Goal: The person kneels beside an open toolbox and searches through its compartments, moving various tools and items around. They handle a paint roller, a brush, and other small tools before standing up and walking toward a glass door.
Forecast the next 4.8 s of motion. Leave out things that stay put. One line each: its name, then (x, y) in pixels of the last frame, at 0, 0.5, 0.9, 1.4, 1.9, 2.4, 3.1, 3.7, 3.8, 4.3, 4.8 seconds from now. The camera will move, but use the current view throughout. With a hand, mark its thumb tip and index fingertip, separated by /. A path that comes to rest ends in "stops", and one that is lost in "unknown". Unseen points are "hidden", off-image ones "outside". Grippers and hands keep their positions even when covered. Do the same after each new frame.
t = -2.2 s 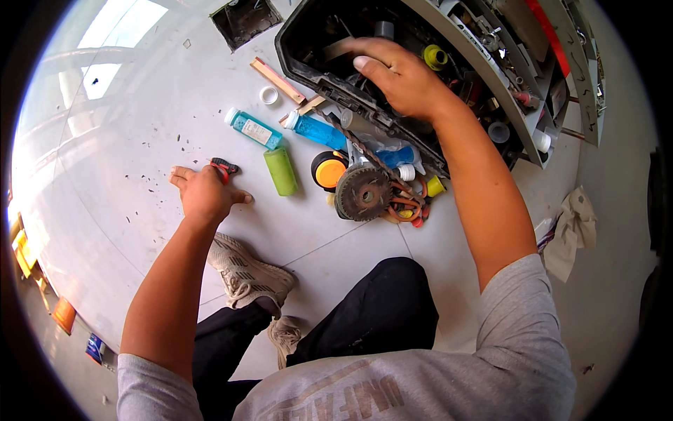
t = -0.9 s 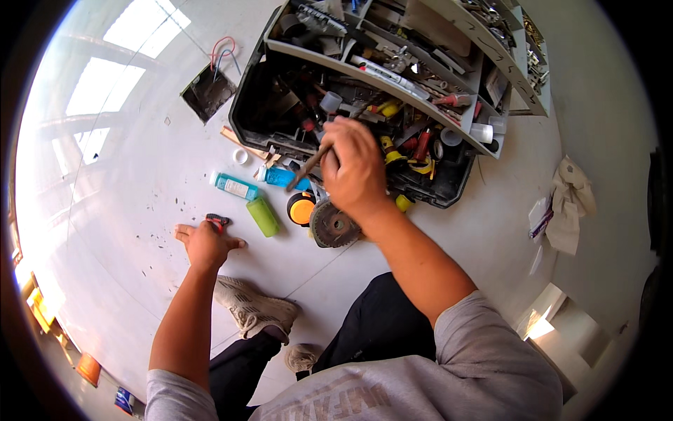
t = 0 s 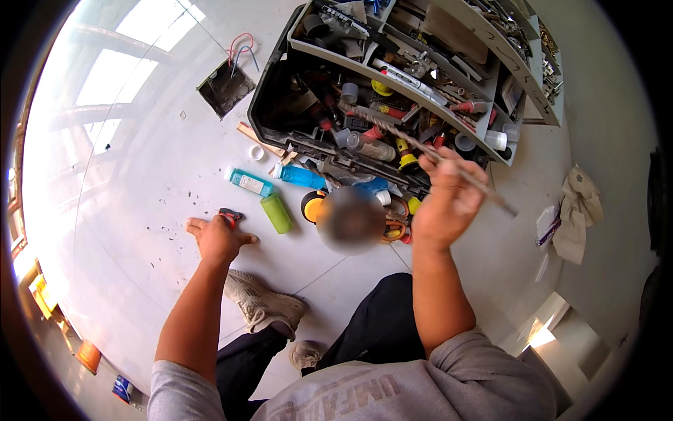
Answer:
long masonry drill bit: (429, 151) (408, 153) (367, 103) (374, 101) (374, 101) hidden hidden hidden hidden hidden hidden
left hand: (255, 241)/(223, 225) (257, 242)/(226, 225) (255, 241)/(226, 224) (255, 238)/(225, 224) (251, 242)/(220, 228) (253, 239)/(221, 230) (244, 237)/(219, 229) (395, 154)/(403, 138) (421, 141)/(424, 123) (427, 114)/(420, 106) (413, 131)/(417, 120)
right hand: (447, 164)/(455, 159) (450, 173)/(451, 169) (437, 136)/(418, 131) (485, 204)/(489, 203) (456, 207)/(476, 212) (455, 200)/(476, 208) (458, 192)/(479, 204) (454, 193)/(476, 206) stops

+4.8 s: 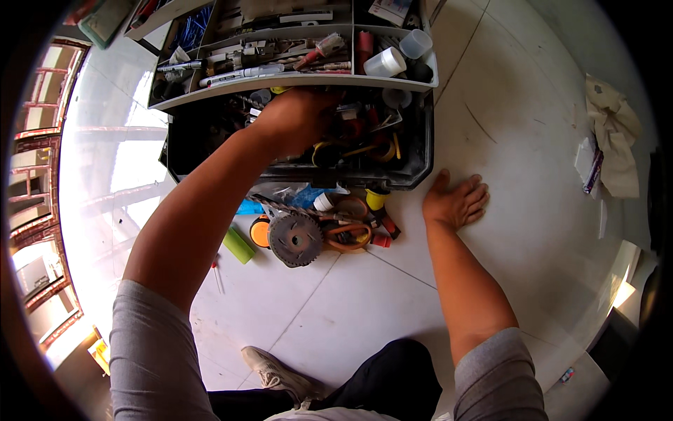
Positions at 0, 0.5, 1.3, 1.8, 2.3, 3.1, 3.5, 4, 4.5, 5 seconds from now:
small flat metal tool: hidden hidden hidden hidden hidden (334, 44) outside outside outside outside
left hand: (328, 118)/(333, 104) (266, 133)/(274, 120) (251, 129)/(253, 125) (370, 133)/(359, 106) (277, 116)/(278, 107) (284, 73)/(292, 55) (360, 15)/outside (375, 16)/(382, 1) (365, 13)/outside (319, 112)/(326, 100)

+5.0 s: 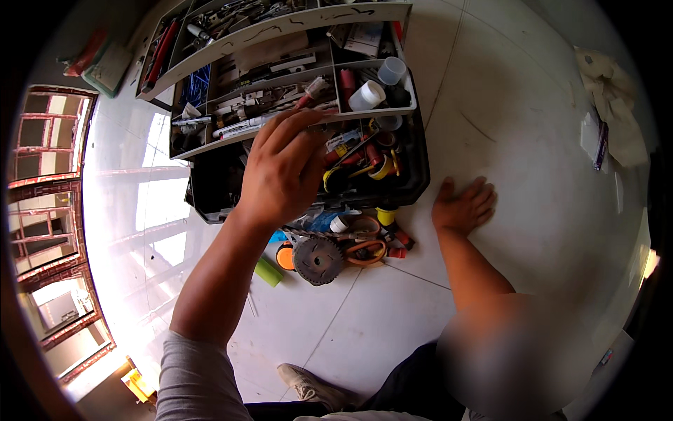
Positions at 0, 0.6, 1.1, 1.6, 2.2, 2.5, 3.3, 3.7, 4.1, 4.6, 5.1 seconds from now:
left hand: (321, 149)/(325, 138) (379, 148)/(358, 125) (380, 149)/(361, 146) (276, 134)/(270, 127) (361, 166)/(377, 146) (315, 175)/(326, 158) (408, 175)/(405, 163) (324, 155)/(324, 128) (381, 135)/(378, 114) (359, 123)/(358, 101) (322, 156)/(326, 136)

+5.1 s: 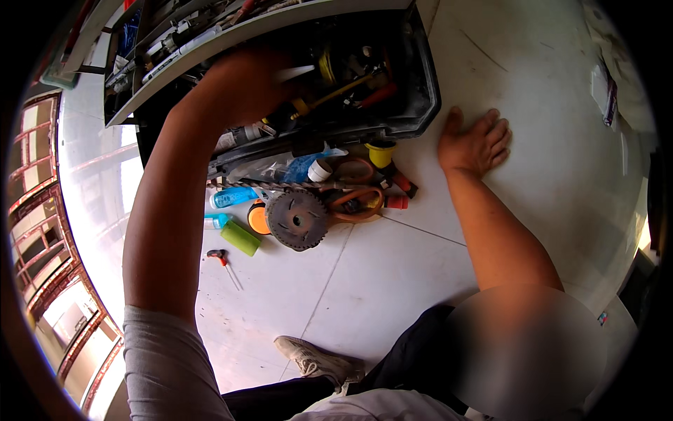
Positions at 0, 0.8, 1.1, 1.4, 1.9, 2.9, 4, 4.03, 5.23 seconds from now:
left hand: (288, 87)/(292, 63) (338, 51)/(336, 30) (341, 44)/(338, 26) (351, 76)/(341, 49) (347, 92)/(348, 64) (351, 63)/(351, 33) (338, 54)/(343, 34) (334, 54)/(340, 34) (326, 87)/(340, 66)

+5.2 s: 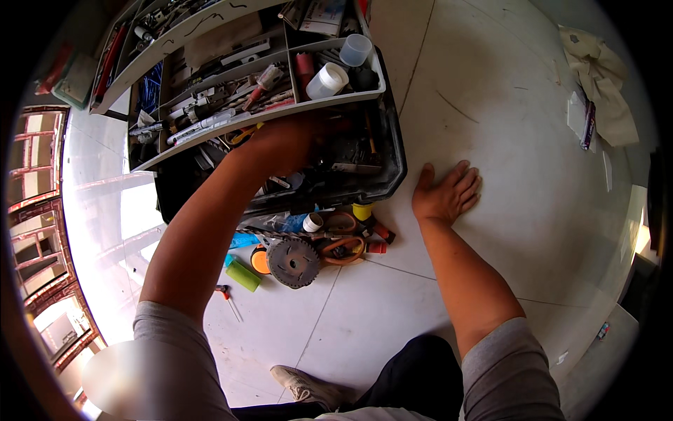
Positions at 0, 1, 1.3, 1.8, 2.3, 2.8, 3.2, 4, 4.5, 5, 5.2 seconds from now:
left hand: (318, 151)/(330, 132) (303, 160)/(321, 134) (316, 116)/(316, 107) (190, 220)/(192, 217) (179, 217)/(162, 221) (180, 212)/(161, 218) unknown

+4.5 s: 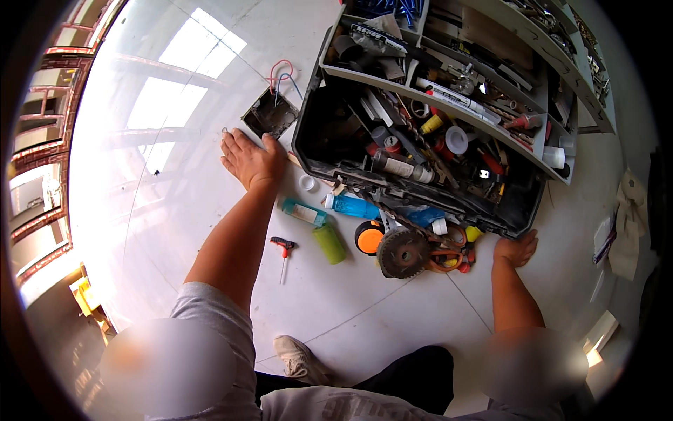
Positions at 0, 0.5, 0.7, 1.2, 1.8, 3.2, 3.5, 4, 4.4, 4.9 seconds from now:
right hand: (514, 229)/(536, 230) (517, 228)/(536, 229) (517, 228)/(536, 229) (512, 229)/(534, 230) (512, 227)/(533, 231) (508, 222)/(531, 231) (507, 220)/(530, 230) (507, 220)/(531, 230) (505, 213)/(529, 223) (514, 249)/(508, 248)

